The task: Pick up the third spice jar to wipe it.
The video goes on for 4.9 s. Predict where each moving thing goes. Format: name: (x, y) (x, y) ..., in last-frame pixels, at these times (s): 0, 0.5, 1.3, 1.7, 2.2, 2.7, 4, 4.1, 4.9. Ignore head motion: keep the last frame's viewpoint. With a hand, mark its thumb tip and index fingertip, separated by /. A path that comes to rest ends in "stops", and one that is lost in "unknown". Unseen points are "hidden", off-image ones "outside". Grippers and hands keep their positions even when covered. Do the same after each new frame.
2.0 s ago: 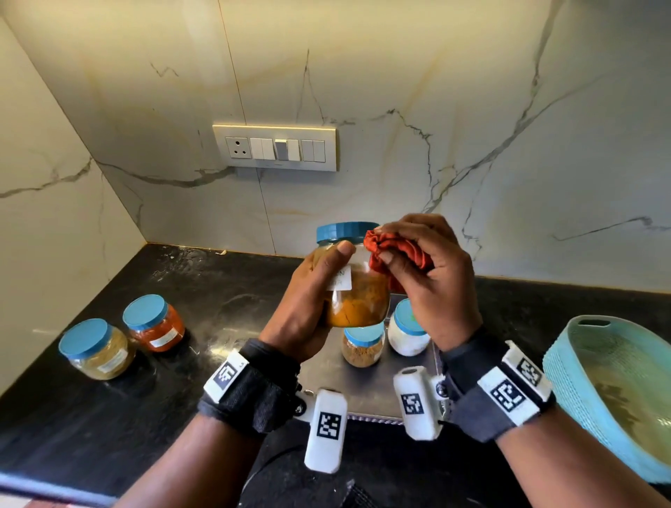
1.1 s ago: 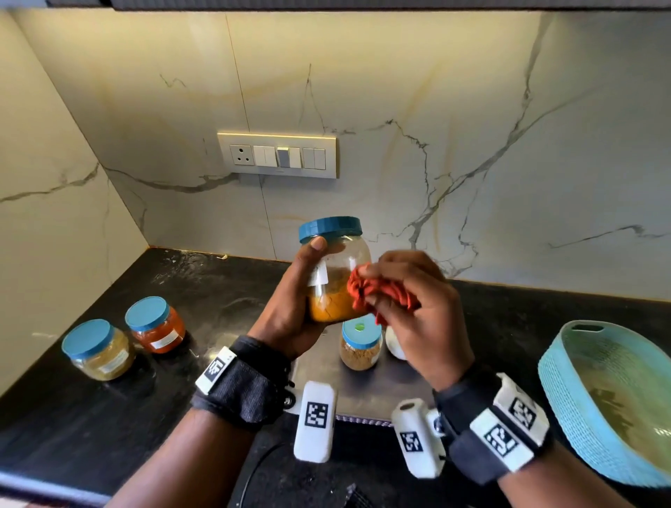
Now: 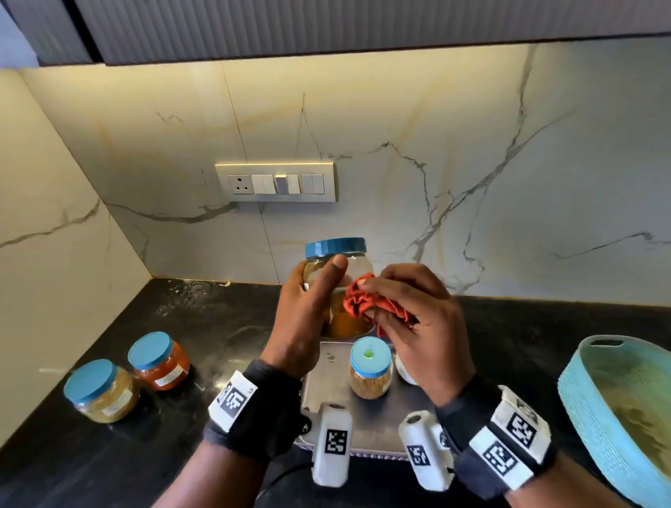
blue-lidded jar of orange spice: (340, 287) (337, 291) (348, 297) (333, 276) (336, 290) (335, 295) (327, 281) (336, 279) (329, 289)
red cloth: (372, 302) (375, 299) (392, 287) (386, 314) (374, 273) (378, 275) (382, 295) (379, 297) (359, 301)
left hand: (343, 261)/(338, 261) (333, 262)/(339, 266) (335, 265)/(355, 263) (306, 248)/(333, 253) (337, 263)/(335, 262) (332, 267)/(332, 265) (310, 253)/(323, 252) (311, 252)/(326, 258) (330, 263)/(332, 266)
right hand: (371, 306)/(367, 281) (370, 302)/(365, 279) (384, 287)/(379, 266) (375, 320)/(374, 294) (362, 274)/(361, 249) (367, 278)/(365, 256) (372, 299)/(370, 274) (372, 302)/(369, 276) (362, 303)/(350, 283)

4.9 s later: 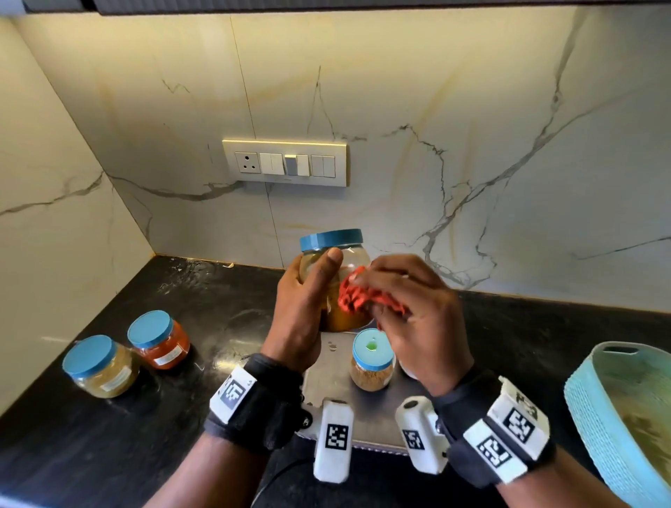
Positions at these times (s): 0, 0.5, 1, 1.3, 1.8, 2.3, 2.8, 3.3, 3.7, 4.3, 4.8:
blue-lidded jar of orange spice: (337, 280) (345, 275) (340, 274) (326, 258) (348, 280) (351, 282) (355, 279) (349, 282) (353, 287) (347, 297) (312, 296)
red cloth: (368, 295) (382, 292) (388, 273) (377, 305) (377, 287) (385, 290) (396, 292) (376, 280) (387, 283) (397, 291) (352, 298)
left hand: (339, 253)/(340, 256) (350, 251)/(340, 250) (339, 243)/(338, 245) (313, 232)/(330, 232) (355, 256)/(351, 259) (355, 258)/(352, 255) (358, 254)/(366, 247) (356, 240)/(361, 257) (355, 243)/(363, 251) (350, 252)/(359, 260) (300, 249)/(326, 256)
right hand: (371, 297)/(359, 275) (381, 290)/(372, 268) (377, 274)/(373, 251) (376, 308)/(366, 283) (379, 287)/(366, 265) (385, 292)/(374, 271) (391, 293)/(384, 270) (373, 281)/(366, 256) (383, 285)/(376, 260) (388, 291)/(386, 265) (349, 296)/(345, 271)

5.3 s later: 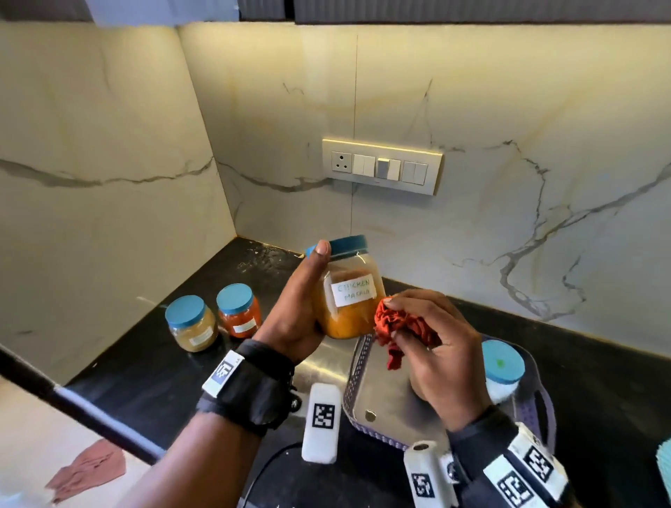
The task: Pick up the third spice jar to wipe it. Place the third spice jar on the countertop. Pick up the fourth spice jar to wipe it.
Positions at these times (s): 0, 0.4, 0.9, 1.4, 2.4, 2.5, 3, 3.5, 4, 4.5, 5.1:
blue-lidded jar of orange spice: (346, 287) (312, 325) (271, 314) (282, 307) stops
blue-lidded jar of brown spice: (441, 368) (441, 368) (441, 368) (441, 368) (440, 370) (442, 370) (447, 336) (434, 320) (431, 302) (452, 303) (457, 308)
red cloth: (402, 328) (357, 336) (335, 355) (384, 378) (607, 437) (610, 444) (594, 410) (511, 300) (440, 310) (456, 308) (469, 327)
left hand: (334, 245)/(359, 256) (328, 304)/(308, 281) (285, 315)/(274, 284) (288, 314)/(279, 285) (446, 391)/(420, 335) (448, 393)/(423, 341) (458, 356)/(430, 308) (449, 350)/(428, 288) (453, 336)/(435, 277) (471, 339)/(459, 282) (472, 348)/(456, 286)
right hand: (390, 331)/(390, 305) (348, 334)/(345, 311) (331, 348)/(327, 332) (382, 368)/(385, 350) (609, 437)/(619, 412) (615, 443)/(627, 418) (590, 426)/(598, 386) (506, 308)/(512, 274) (453, 319)/(436, 297) (465, 314)/(454, 298) (476, 332)/(464, 314)

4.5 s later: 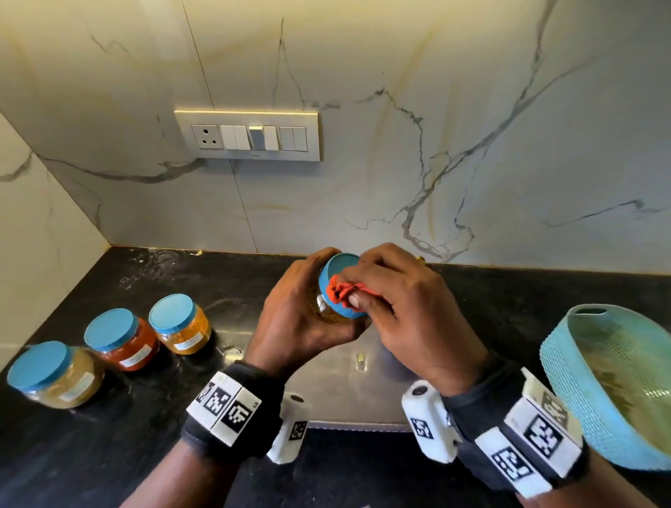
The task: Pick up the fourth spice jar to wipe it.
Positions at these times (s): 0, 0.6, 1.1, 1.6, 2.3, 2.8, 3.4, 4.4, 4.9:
blue-lidded jar of brown spice: (341, 288) (352, 290) (367, 292) (371, 291) (365, 286) (379, 301) (368, 294) (375, 297) (381, 302)
red cloth: (348, 291) (363, 309) (377, 266) (371, 281) (374, 303) (392, 285) (407, 300) (409, 296) (391, 276)
left hand: (369, 319)/(349, 259) (372, 328)/(347, 264) (385, 324)/(364, 259) (388, 328)/(373, 265) (383, 322)/(359, 258) (394, 337)/(377, 266) (382, 330)/(357, 261) (389, 337)/(371, 265) (395, 338)/(381, 266)
right hand: (357, 295)/(344, 280) (371, 312)/(356, 296) (377, 271)/(370, 252) (372, 287)/(361, 267) (380, 306)/(366, 287) (387, 286)/(378, 268) (413, 311)/(394, 307) (411, 297)/(396, 286) (388, 283)/(380, 269)

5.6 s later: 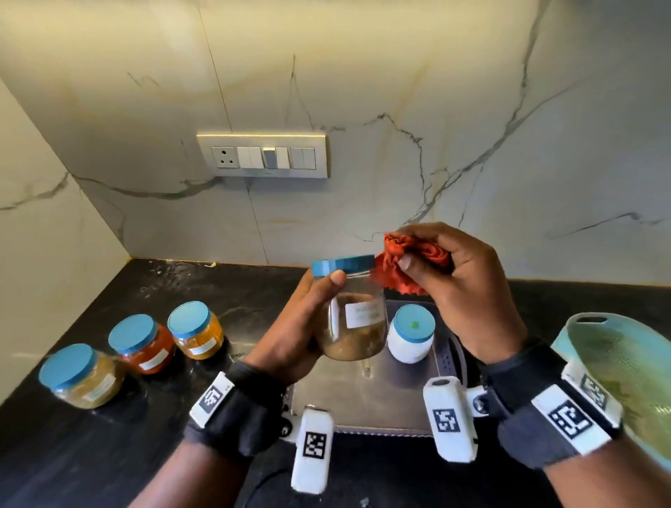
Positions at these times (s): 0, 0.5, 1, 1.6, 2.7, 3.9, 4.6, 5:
blue-lidded jar of brown spice: (349, 308) (339, 290) (334, 281) (328, 283) (329, 283) (292, 285) (313, 284) (318, 275)
red cloth: (407, 261) (363, 286) (360, 296) (368, 307) (354, 315) (345, 259) (350, 261) (355, 256)
left hand: (352, 280)/(356, 274) (335, 257)/(354, 260) (327, 243)/(347, 247) (315, 249)/(348, 257) (339, 262)/(332, 254) (272, 256)/(305, 247) (306, 254)/(319, 257) (306, 244)/(323, 245)
right hand: (399, 259)/(397, 237) (366, 289)/(352, 269) (365, 301)/(346, 285) (367, 315)/(353, 298) (356, 314)/(347, 290) (333, 276)/(335, 242) (341, 272)/(340, 243) (348, 267)/(343, 238)

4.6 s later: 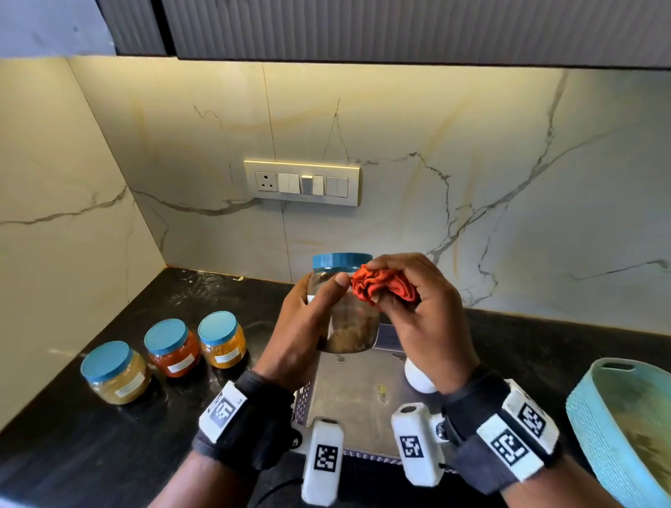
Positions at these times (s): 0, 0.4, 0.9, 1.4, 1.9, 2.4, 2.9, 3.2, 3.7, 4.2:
blue-lidded jar of brown spice: (344, 303) (349, 295) (350, 293) (344, 281) (354, 290) (348, 288) (347, 287) (350, 286) (359, 298) (350, 285)
red cloth: (382, 284) (386, 279) (396, 272) (399, 272) (375, 319) (373, 334) (386, 325) (406, 293) (386, 313) (384, 309)
left hand: (342, 274)/(350, 278) (342, 265)/(354, 268) (339, 265)/(352, 257) (328, 254)/(353, 250) (353, 260)/(355, 270) (346, 259)/(349, 263) (338, 259)/(354, 259) (338, 259)/(357, 260) (370, 277)/(361, 274) (351, 263)/(353, 260)
right hand: (372, 293)/(374, 267) (379, 289)/(376, 262) (384, 285)/(387, 255) (386, 282)/(390, 254) (379, 321)/(368, 306) (379, 334)/(365, 318) (383, 330)/(376, 308) (396, 303)/(394, 276) (391, 312)/(377, 292) (386, 313)/(376, 288)

